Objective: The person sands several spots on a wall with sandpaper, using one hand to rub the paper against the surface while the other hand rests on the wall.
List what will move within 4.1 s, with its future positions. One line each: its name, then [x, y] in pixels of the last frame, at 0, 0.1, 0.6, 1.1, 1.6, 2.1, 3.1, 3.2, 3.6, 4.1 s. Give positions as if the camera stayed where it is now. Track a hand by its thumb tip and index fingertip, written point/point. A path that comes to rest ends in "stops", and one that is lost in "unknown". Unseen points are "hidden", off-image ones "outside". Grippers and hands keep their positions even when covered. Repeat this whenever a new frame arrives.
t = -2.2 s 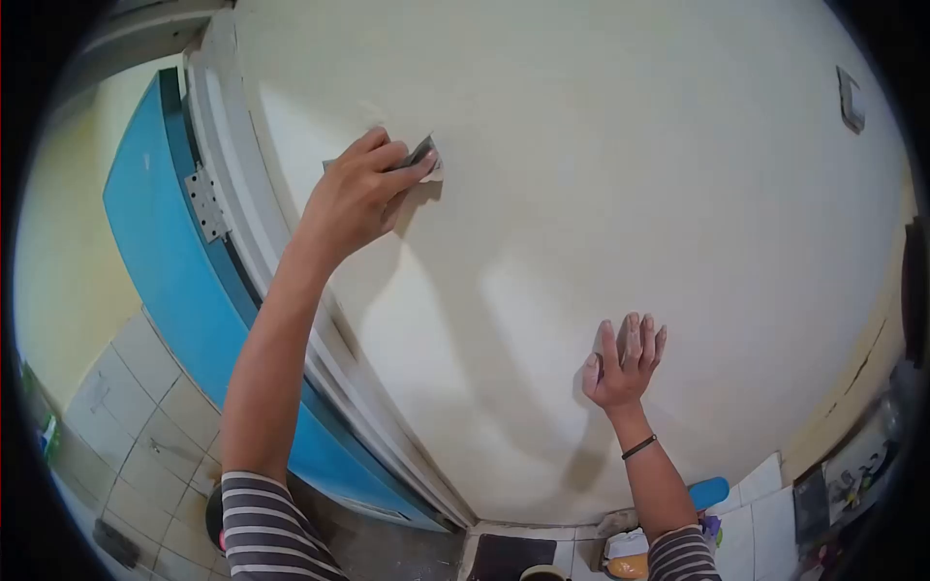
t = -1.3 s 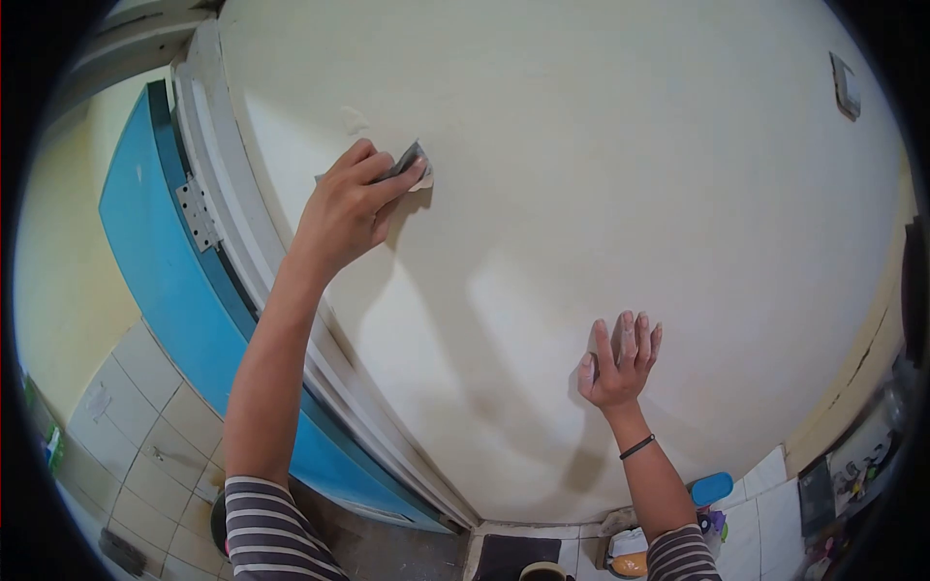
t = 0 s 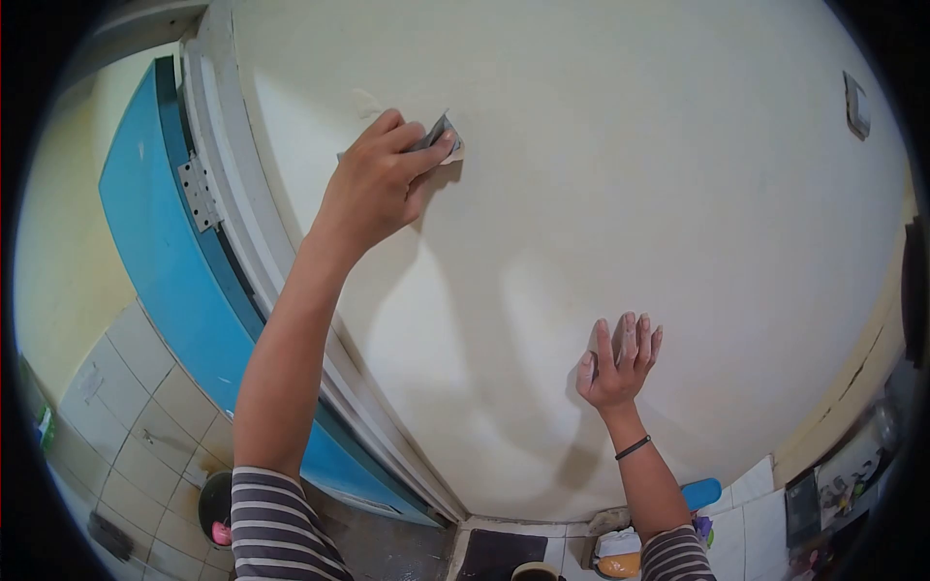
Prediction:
folded gray sandpaper: [437, 137] [446, 111] [455, 149] [467, 144] [455, 174] [460, 150] [498, 180] [499, 177] [513, 218] [525, 188]
left hand: [424, 166]/[457, 141] [427, 144]/[462, 119] [442, 179]/[479, 152] [448, 178]/[487, 148] [438, 200]/[475, 177] [444, 184]/[482, 154] [490, 211]/[513, 184] [488, 206]/[513, 181] [495, 238]/[536, 210] [505, 218]/[541, 185]

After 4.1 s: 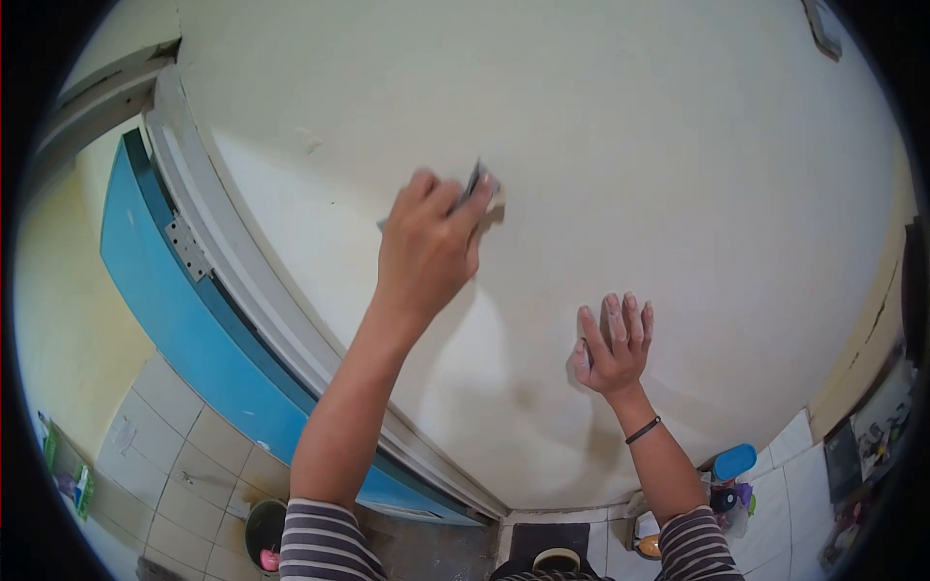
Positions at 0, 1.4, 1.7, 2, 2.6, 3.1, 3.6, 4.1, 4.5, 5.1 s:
folded gray sandpaper: [474, 186] [491, 230] [492, 225] [498, 238] [492, 261] [485, 223] [500, 266] [487, 231] [476, 232] [491, 250]
left hand: [461, 219]/[488, 179] [481, 261]/[501, 222] [481, 264]/[508, 223] [490, 264]/[515, 229] [494, 286]/[513, 252] [487, 253]/[506, 216] [496, 292]/[517, 256] [481, 258]/[500, 221] [477, 262]/[497, 226] [491, 274]/[509, 239]

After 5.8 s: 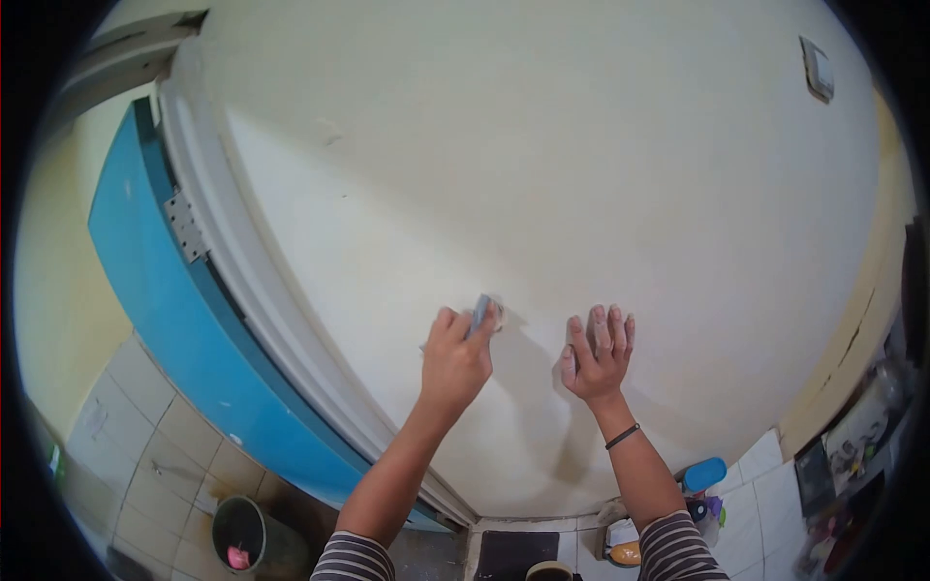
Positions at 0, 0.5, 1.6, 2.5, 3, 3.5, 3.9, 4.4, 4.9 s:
folded gray sandpaper: [481, 314] [410, 415] [387, 286] [383, 286] [359, 248] [364, 265] [363, 277] [352, 330] [344, 313]
left hand: [478, 336]/[494, 307] [425, 432]/[423, 411] [398, 295]/[397, 273] [390, 300]/[394, 275] [370, 268]/[369, 242] [374, 275]/[375, 251] [373, 291]/[375, 268] [365, 335]/[358, 316] [360, 323]/[351, 299]
right hand: [574, 348]/[573, 317] [515, 326]/[498, 288] [468, 214]/[432, 164] [460, 217]/[437, 162] [453, 210]/[413, 172] [462, 207]/[426, 167] stops

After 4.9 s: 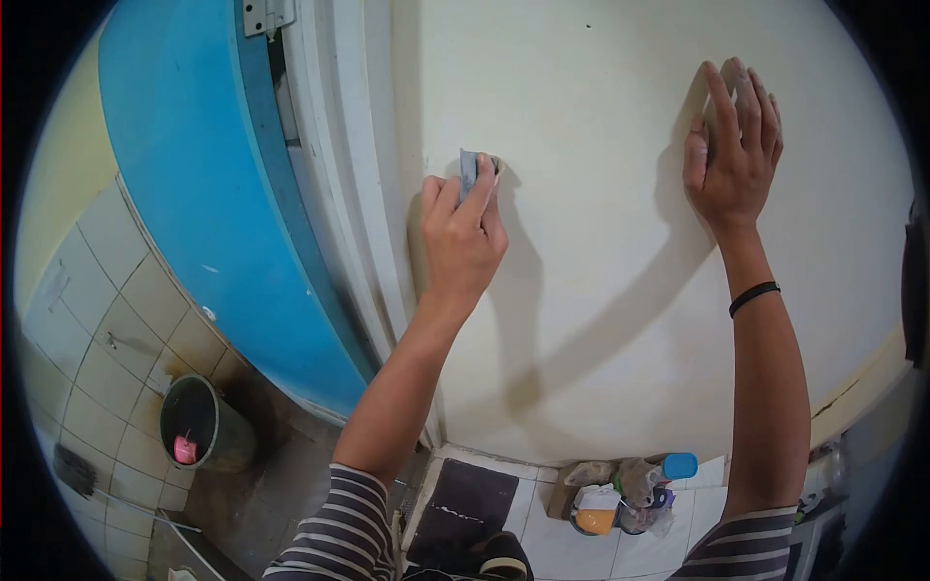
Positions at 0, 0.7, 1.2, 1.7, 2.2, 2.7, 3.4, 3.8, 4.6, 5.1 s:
folded gray sandpaper: [469, 173] [421, 180] [424, 181] [429, 189] [425, 181] [434, 200] [435, 233] [432, 226] [474, 268] [455, 214]
left hand: [484, 194]/[494, 158] [447, 192]/[446, 161] [451, 188]/[446, 162] [452, 193]/[446, 166] [455, 186]/[447, 159] [458, 202]/[451, 174] [455, 243]/[453, 216] [453, 239]/[448, 210] [487, 276]/[494, 252] [475, 236]/[480, 205]

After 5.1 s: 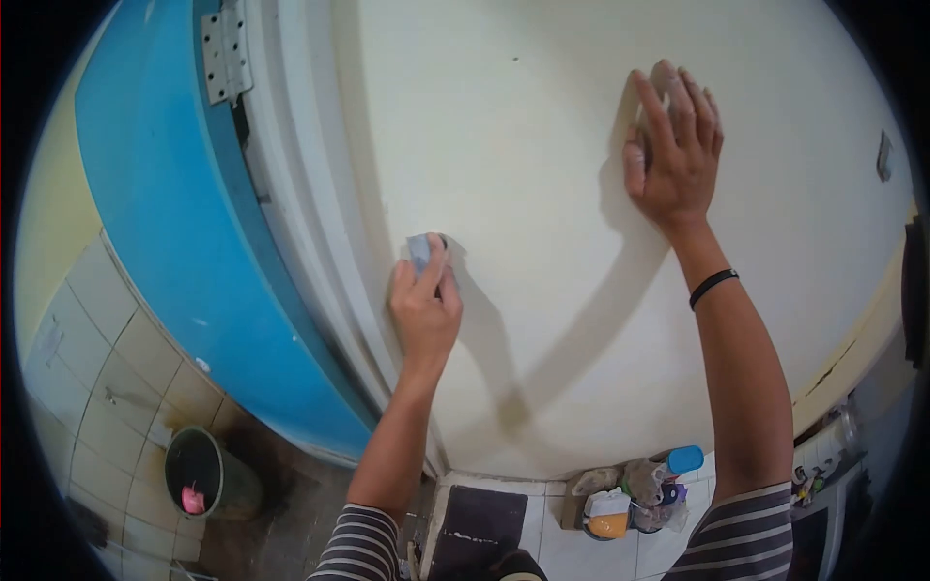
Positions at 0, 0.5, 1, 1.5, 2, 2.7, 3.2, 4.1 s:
folded gray sandpaper: [420, 251] [435, 267] [492, 319] [498, 295] [508, 283] [524, 270] [554, 271] [610, 302]
left hand: [442, 270]/[442, 240] [456, 279]/[455, 252] [499, 326]/[505, 299] [511, 309]/[519, 283] [523, 299]/[530, 271] [535, 291]/[548, 264] [559, 286]/[576, 260] [596, 317]/[622, 292]
right hand: [644, 128]/[637, 72] [642, 132]/[635, 74] [642, 141]/[644, 77] [639, 136]/[642, 75] [639, 137]/[642, 77] [635, 137]/[646, 78] [632, 136]/[647, 78] [625, 136]/[643, 76]

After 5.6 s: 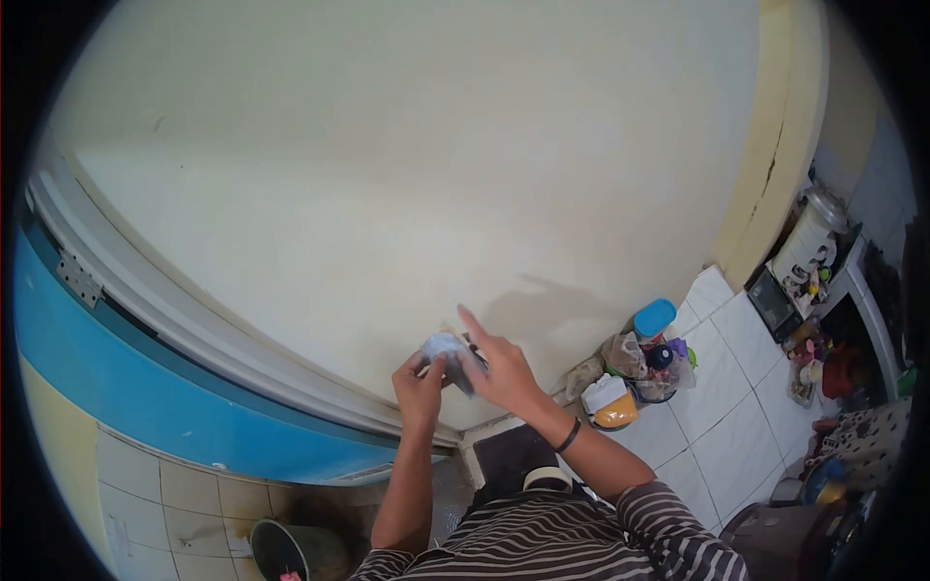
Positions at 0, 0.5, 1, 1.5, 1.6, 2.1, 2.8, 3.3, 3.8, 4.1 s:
folded gray sandpaper: [446, 354] [406, 372] [405, 376] [419, 372] [418, 373] [414, 269] [391, 241] [383, 225] [383, 215] [389, 248]
left hand: [441, 356]/[442, 348] [405, 371]/[402, 364] [393, 373]/[390, 365] [410, 373]/[411, 361] [410, 376]/[412, 363] [309, 294]/[285, 267] [334, 280]/[304, 248] stops
right hand: [464, 359]/[459, 321] [421, 406]/[413, 365] [419, 408]/[410, 376] [421, 403]/[414, 364] [419, 405]/[411, 367] [411, 295]/[406, 261] [396, 267]/[393, 233] [386, 251]/[382, 217] [384, 244]/[384, 207] [385, 272]/[386, 239]

